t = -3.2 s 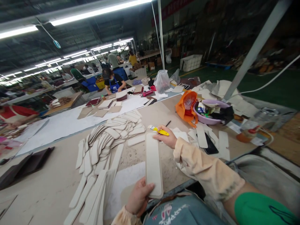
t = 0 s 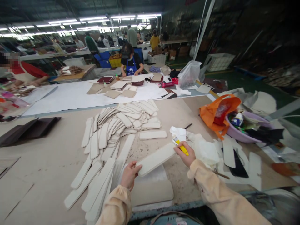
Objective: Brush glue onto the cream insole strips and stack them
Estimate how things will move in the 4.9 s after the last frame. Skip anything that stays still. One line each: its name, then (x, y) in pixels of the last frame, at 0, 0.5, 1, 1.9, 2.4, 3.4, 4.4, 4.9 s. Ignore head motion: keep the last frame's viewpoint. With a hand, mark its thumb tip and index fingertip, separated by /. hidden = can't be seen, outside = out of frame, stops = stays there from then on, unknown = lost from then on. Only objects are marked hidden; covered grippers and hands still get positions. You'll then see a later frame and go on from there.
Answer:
yellow-handled glue brush: hidden (171, 134) (169, 131) (181, 181) (155, 200) (143, 196) (145, 202) (150, 201)
cream two-layer insole strip: (157, 159) (152, 136) stops
left hand: (142, 164)/(139, 163) (142, 136)/(138, 138) (143, 130)/(141, 130) (129, 218)/(124, 202) (132, 213)/(129, 185) (134, 206)/(133, 186) stops

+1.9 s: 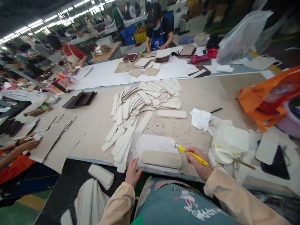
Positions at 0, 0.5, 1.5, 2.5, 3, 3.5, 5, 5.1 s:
yellow-handled glue brush: (190, 154) (163, 162) (153, 158) (154, 161) (158, 163) (184, 166) (154, 160) (152, 160)
left hand: (141, 169)/(138, 159) (143, 168)/(143, 150) (145, 164)/(146, 151) (145, 164)/(147, 151) (145, 163)/(146, 151) (145, 161)/(146, 151) (145, 164)/(146, 150) (145, 164)/(146, 150)
right hand: (187, 154)/(185, 154) (161, 161)/(160, 164) (153, 159)/(152, 160) (153, 162)/(152, 163) (157, 163)/(156, 164) (183, 167)/(180, 167) (151, 160)/(150, 162) (150, 161)/(149, 162)

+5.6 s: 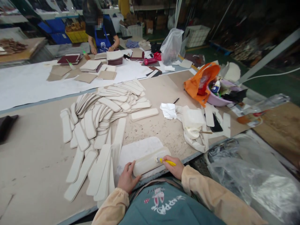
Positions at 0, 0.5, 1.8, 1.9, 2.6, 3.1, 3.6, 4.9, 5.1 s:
yellow-handled glue brush: (165, 161) (171, 156) (180, 149) (185, 151) (178, 147) (177, 155) (169, 148) (172, 145) (169, 147)
thin cream insole strip: (99, 170) (99, 170) (99, 170) (99, 170) (144, 166) (157, 173) (151, 162) (152, 161) (154, 159)
right hand: (165, 161)/(164, 164) (171, 156)/(169, 158) (180, 153)/(176, 151) (182, 154)/(178, 153) (176, 158)/(175, 153) (173, 163)/(177, 161) (166, 154)/(167, 153) (169, 153)/(170, 149) (166, 155)/(170, 151)

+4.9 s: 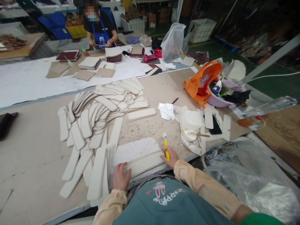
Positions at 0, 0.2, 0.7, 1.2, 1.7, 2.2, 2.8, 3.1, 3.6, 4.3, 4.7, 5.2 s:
yellow-handled glue brush: (166, 148) (162, 150) (175, 133) (198, 121) (205, 110) (204, 112) (196, 108) (186, 108) (179, 109) (182, 108) (180, 110) (169, 115)
beige insole backing strip: (146, 163) (146, 163) (156, 161) (180, 153) (187, 149) (189, 151) (180, 143) (174, 143) (167, 144) (166, 141) (162, 138) (149, 129)
thin cream insole strip: (146, 163) (147, 162) (156, 161) (180, 153) (187, 149) (189, 151) (180, 143) (173, 144) (167, 144) (166, 141) (162, 138) (149, 128)
left hand: (129, 168)/(127, 163) (139, 166)/(136, 155) (157, 151)/(157, 149) (178, 152)/(180, 151) (190, 171)/(191, 167) (197, 175)/(192, 169) (179, 160)/(182, 158) (176, 164)/(176, 160) (169, 163)/(170, 160) (167, 160)/(166, 156) (157, 153)/(154, 151) (137, 134)/(135, 138)
right hand: (163, 156)/(164, 152) (159, 159)/(163, 155) (167, 144)/(174, 137) (192, 131)/(194, 122) (201, 118)/(201, 112) (201, 121)/(200, 114) (191, 116)/(192, 110) (181, 115)/(184, 110) (174, 115)/(177, 110) (177, 115)/(180, 110) (175, 115)/(179, 111) (165, 119)/(169, 118)

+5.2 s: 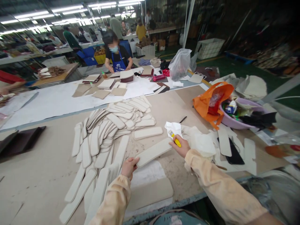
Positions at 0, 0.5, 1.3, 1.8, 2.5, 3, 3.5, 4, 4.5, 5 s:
yellow-handled glue brush: (175, 139) (164, 128) (169, 154) (173, 196) (139, 205) (144, 200) (170, 192) (139, 207) (158, 201) (172, 198)
beige insole backing strip: (154, 153) (148, 133) stops
thin cream insole strip: (154, 152) (148, 133) stops
left hand: (140, 159)/(138, 163) (135, 132)/(135, 135) (131, 189)/(128, 182) (133, 217)/(126, 196) (133, 213)/(131, 189) (133, 210)/(131, 190) (133, 208)/(132, 189) (134, 211)/(132, 189) (134, 207)/(132, 189) (134, 206)/(132, 188)
right hand: (171, 143)/(174, 142) (161, 131)/(162, 129) (166, 158)/(167, 156) (172, 199)/(172, 201) (136, 210)/(137, 210) (141, 203)/(141, 204) (168, 194)/(167, 195) (138, 212)/(137, 213) (156, 204)/(155, 205) (170, 201)/(168, 198)

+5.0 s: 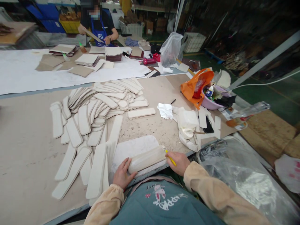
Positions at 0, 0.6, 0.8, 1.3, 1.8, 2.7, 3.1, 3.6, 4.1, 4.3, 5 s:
yellow-handled glue brush: (169, 156) (146, 165) (161, 160) (145, 168) (168, 157) (145, 168) (143, 165) (146, 163) (175, 151) (163, 160) (168, 155)
left hand: (134, 172)/(131, 159) (134, 172)/(131, 159) (134, 172)/(131, 159) (135, 172)/(131, 159) (134, 172)/(131, 159) (135, 174)/(131, 159) (135, 174)/(131, 159) (134, 172)/(131, 159) (134, 172)/(131, 159) (134, 172)/(130, 159) (99, 172)/(93, 169)
right hand: (168, 158)/(165, 157) (146, 169)/(144, 168) (160, 162)/(158, 161) (145, 170)/(142, 171) (166, 159)/(164, 159) (143, 171)/(141, 171) (143, 167)/(142, 169) (146, 164)/(144, 164) (173, 153)/(170, 153) (163, 162)/(160, 162) (166, 159)/(163, 156)

